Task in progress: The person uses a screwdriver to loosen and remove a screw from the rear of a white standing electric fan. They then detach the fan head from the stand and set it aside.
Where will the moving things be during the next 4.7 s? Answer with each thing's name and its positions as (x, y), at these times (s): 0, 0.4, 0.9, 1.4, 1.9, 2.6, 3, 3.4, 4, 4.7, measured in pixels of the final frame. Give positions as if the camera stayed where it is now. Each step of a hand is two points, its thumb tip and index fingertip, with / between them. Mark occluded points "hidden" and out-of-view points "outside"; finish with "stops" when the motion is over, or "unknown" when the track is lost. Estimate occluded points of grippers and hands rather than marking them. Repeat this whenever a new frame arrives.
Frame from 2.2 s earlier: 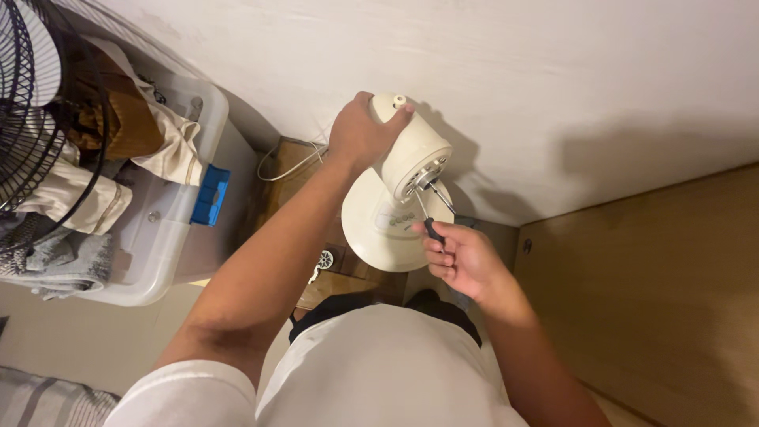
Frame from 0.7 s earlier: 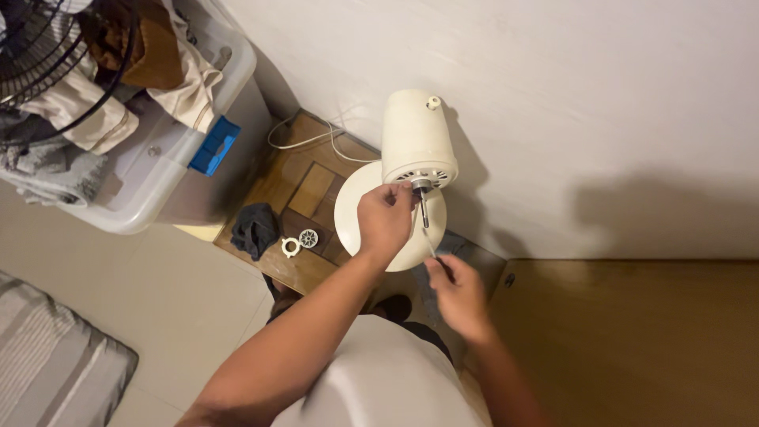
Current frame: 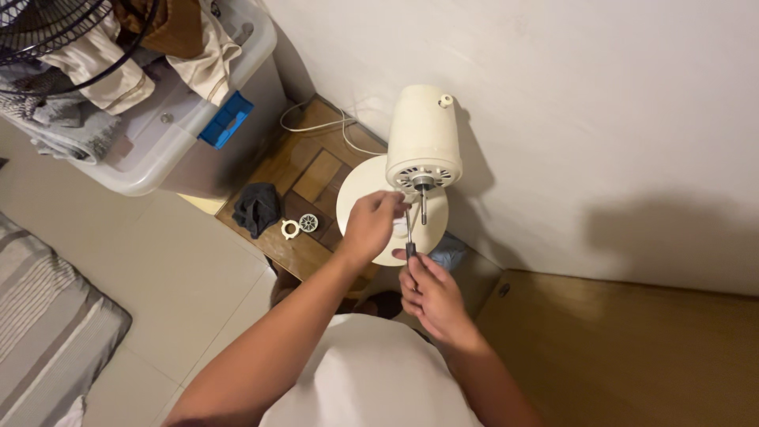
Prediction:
black-handled screwdriver: (410, 243) (407, 227) (409, 226) (409, 221) (407, 219) (404, 223) (403, 221) (404, 225) (422, 245) (415, 227)
left hand: (395, 192)/(405, 194) (407, 205)/(416, 212) (412, 199)/(419, 209) (414, 195)/(414, 216) (409, 189)/(417, 206) (409, 190)/(419, 204) (409, 186)/(419, 199) (412, 177)/(414, 189) (390, 186)/(396, 194) (385, 220)/(385, 214)
right hand: (413, 259)/(395, 255) (415, 235)/(410, 253) (417, 234)/(410, 248) (407, 231)/(397, 239) (412, 230)/(394, 235) (408, 230)/(393, 232) (412, 228)/(393, 234) (399, 233)/(395, 234) (418, 257)/(417, 250) (413, 234)/(417, 226)

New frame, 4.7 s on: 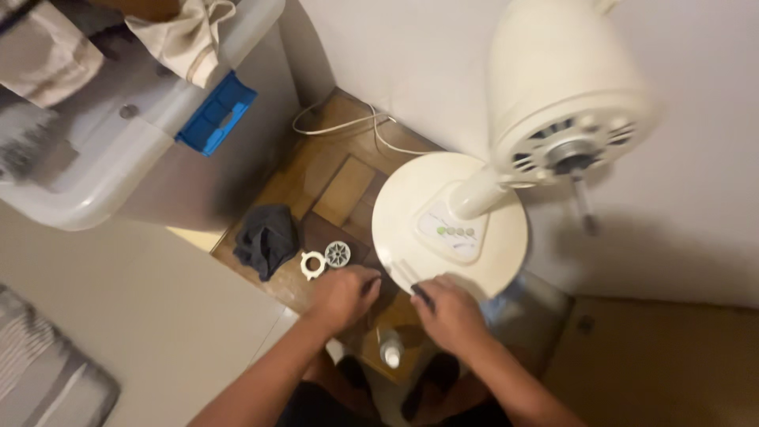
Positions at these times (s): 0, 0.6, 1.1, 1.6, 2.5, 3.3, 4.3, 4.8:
left hand: (377, 283)/(376, 276) (370, 293)/(363, 268) (371, 290)/(348, 248) (424, 206)/(379, 75) (435, 196)/(447, 58) (437, 204)/(454, 54) (451, 203)/(462, 72) (449, 199)/(461, 68)
right hand: (416, 299)/(419, 287) (398, 313)/(405, 297) (407, 306)/(417, 276) (461, 199)/(570, 99) (445, 179)/(483, 66) (427, 130)/(505, 60) (462, 196)/(511, 85) (457, 194)/(508, 80)

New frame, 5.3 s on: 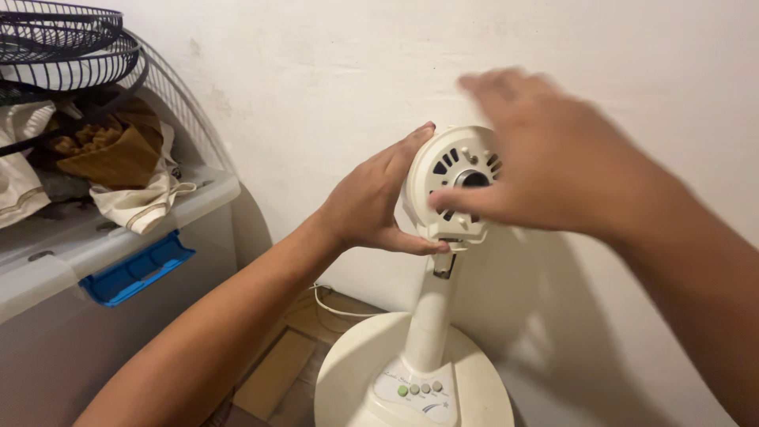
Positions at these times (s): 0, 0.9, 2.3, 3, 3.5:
right hand: (440, 213)/(472, 93) (423, 222)/(460, 148) (460, 248)/(523, 158) (454, 246)/(518, 162) (455, 245)/(518, 162)

